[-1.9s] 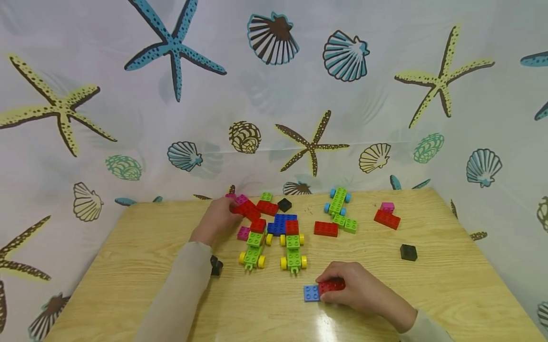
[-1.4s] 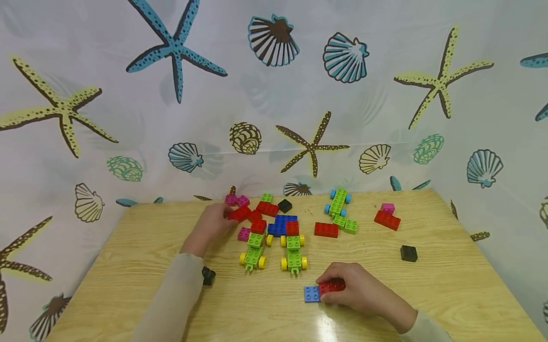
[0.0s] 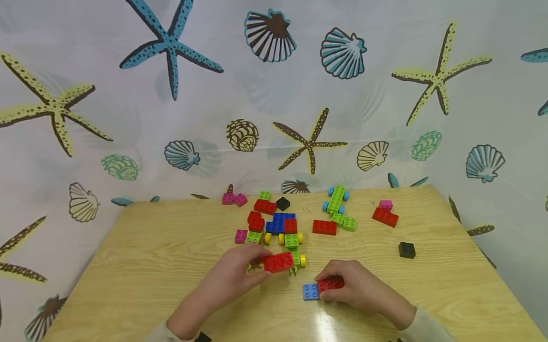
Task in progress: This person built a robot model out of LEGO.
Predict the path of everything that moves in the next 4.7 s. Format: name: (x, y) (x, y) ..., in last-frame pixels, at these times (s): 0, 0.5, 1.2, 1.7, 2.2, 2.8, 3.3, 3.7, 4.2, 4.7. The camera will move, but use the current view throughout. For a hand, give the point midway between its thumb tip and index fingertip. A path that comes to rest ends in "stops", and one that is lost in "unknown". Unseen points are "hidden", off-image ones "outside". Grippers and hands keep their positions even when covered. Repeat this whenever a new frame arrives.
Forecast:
red 2x4 brick: (278, 262) (300, 287) (302, 289) (302, 290) (303, 291) (302, 290) (303, 291) (302, 291) (300, 290) (303, 285)
left hand: (259, 256) (280, 277) (282, 280) (282, 282) (282, 282) (282, 280) (283, 282) (282, 283) (278, 281) (257, 240)

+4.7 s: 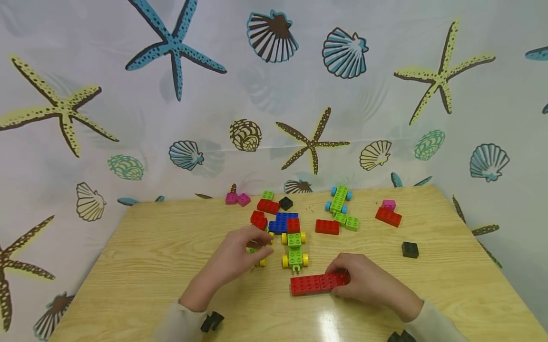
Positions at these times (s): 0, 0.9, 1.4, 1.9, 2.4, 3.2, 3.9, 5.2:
red 2x4 brick: (306, 284) (306, 283) (305, 285) (306, 281) (293, 267) (273, 248) (261, 247) (259, 248)
red brick joined to light blue brick: (328, 282) (328, 281) (328, 282) (328, 280) (316, 267) (296, 247) (284, 244) (283, 247)
green car base with yellow wheels and red top brick: (256, 249) (255, 247) (255, 250) (252, 263) (251, 273) (254, 281) stops
left hand: (260, 239) (246, 216) (243, 220) (239, 231) (238, 240) stops
right hand: (309, 274) (313, 272) (316, 272) (316, 269) (307, 257) (289, 239) (279, 236) (278, 239)

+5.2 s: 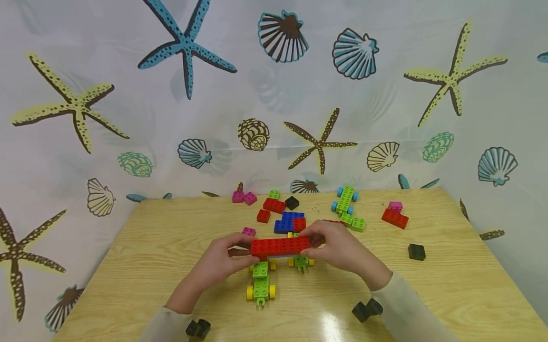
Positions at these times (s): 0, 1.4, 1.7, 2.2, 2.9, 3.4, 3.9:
left hand: (246, 241) (244, 239) (244, 240) (243, 237) (241, 234) stops
right hand: (284, 238) (284, 239) (284, 240) (287, 233) (285, 217) (285, 222) (283, 228)

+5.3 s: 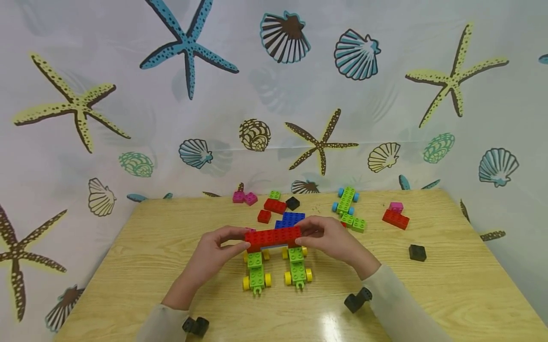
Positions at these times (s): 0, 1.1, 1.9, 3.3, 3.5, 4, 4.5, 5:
red 2x4 brick: (259, 239) (259, 241) (259, 241) (259, 241) (265, 240) (298, 234) stops
red brick joined to light blue brick: (282, 237) (282, 239) (282, 239) (282, 240) (287, 239) (321, 233) stops
green car base with yellow wheels and red top brick: (255, 269) (254, 270) (255, 270) (255, 270) (260, 270) (292, 263) stops
green car base with yellow wheels and red top brick: (296, 264) (296, 267) (296, 266) (296, 267) (301, 267) (333, 262) stops
left hand: (239, 230) (239, 231) (239, 232) (241, 233) (246, 232) (275, 226) stops
right hand: (280, 228) (281, 232) (280, 230) (281, 229) (286, 228) (311, 223) stops

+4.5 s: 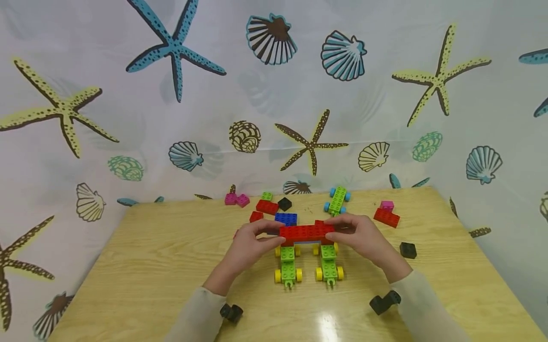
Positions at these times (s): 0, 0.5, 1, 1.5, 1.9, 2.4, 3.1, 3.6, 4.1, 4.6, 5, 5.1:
black 2x2 brick: (408, 250) (408, 250) (408, 250) (408, 250) (407, 248) (407, 248) (405, 246) (385, 237) (368, 231) (351, 227) (343, 223) (342, 223)
right hand: (307, 224) (307, 224) (332, 223) (372, 232) (373, 237) (375, 240) (372, 238) (355, 230) (339, 225) (325, 222) (318, 219) (317, 219)

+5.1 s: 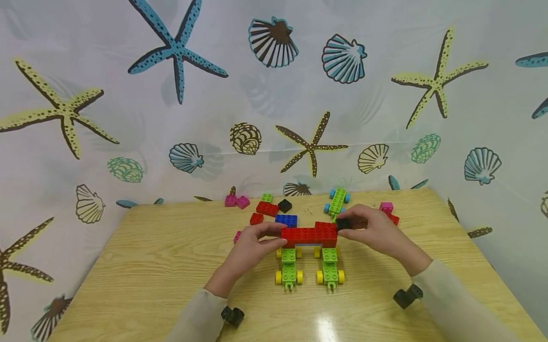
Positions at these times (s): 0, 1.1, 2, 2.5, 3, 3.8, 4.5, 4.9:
left hand: (271, 228) (271, 229) (271, 228) (271, 229) (271, 229) (252, 204) (271, 196) (272, 201)
right hand: (318, 221) (312, 224) (309, 225) (307, 226) (303, 228) (310, 226) stops

